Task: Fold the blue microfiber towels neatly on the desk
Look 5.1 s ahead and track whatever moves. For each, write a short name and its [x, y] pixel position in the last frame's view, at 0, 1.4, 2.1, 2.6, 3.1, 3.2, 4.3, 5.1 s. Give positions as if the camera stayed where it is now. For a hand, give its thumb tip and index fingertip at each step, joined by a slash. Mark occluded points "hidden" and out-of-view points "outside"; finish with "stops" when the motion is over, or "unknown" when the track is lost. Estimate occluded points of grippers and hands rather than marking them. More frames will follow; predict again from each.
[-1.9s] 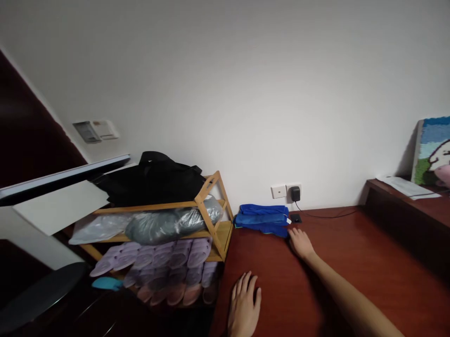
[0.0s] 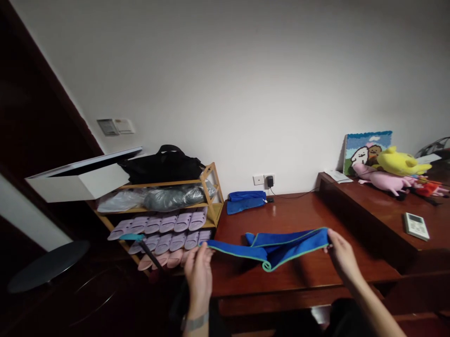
blue microfiber towel with green edging: [269, 251] [272, 232] [275, 254] stops
right hand: [329, 232]/[326, 246] [352, 236]/[348, 236] [350, 273]/[348, 274] [328, 259]/[325, 250] [306, 244]/[305, 237] [287, 236]/[285, 229] [305, 218]/[304, 212] [311, 222]/[313, 215]

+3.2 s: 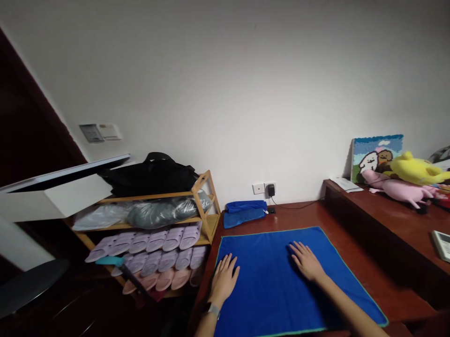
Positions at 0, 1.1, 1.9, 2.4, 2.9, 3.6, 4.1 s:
right hand: [293, 255]/[290, 245] [312, 231]/[310, 223] [318, 235]/[320, 227] [319, 236]/[320, 228] [319, 237]/[320, 228] [271, 244]/[271, 234] [312, 234]/[314, 226]

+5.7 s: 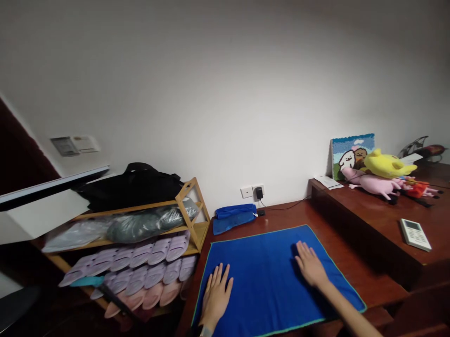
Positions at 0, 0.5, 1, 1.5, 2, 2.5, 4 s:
left hand: [232, 280]/[230, 265] [242, 299]/[240, 281] [218, 319]/[213, 298] [214, 323]/[210, 301] [214, 323]/[210, 302] [222, 305]/[219, 288] [252, 246]/[252, 236]
right hand: [296, 257]/[295, 245] [278, 281]/[279, 264] [326, 279]/[326, 263] [303, 291]/[304, 273] [333, 283]/[334, 268] [314, 275]/[314, 260] [300, 232]/[301, 224]

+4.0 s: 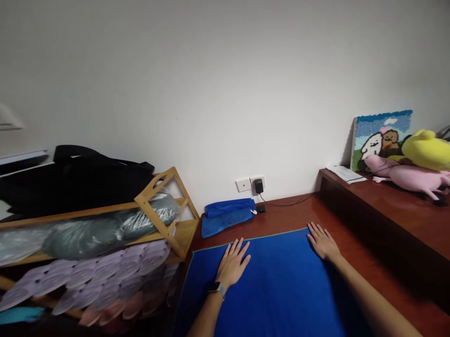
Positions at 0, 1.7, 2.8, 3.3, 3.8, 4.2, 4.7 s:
blue microfiber towel with green edging: [266, 290] [263, 290] [228, 303] [230, 308] outside outside [264, 322]
right hand: [309, 236]/[309, 225] [313, 227]/[311, 227] [199, 253]/[197, 255] [199, 261]/[197, 262] [213, 243]/[220, 239] [311, 266]/[306, 246] [316, 248]/[314, 245]

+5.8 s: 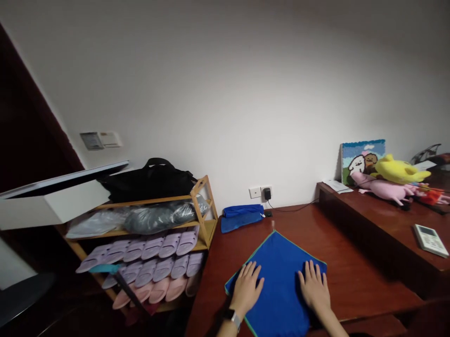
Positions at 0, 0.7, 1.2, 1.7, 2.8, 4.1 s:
blue microfiber towel with green edging: [278, 284] [271, 269] stops
right hand: [300, 274]/[307, 262] [284, 243]/[284, 236] [284, 239]/[286, 232] stops

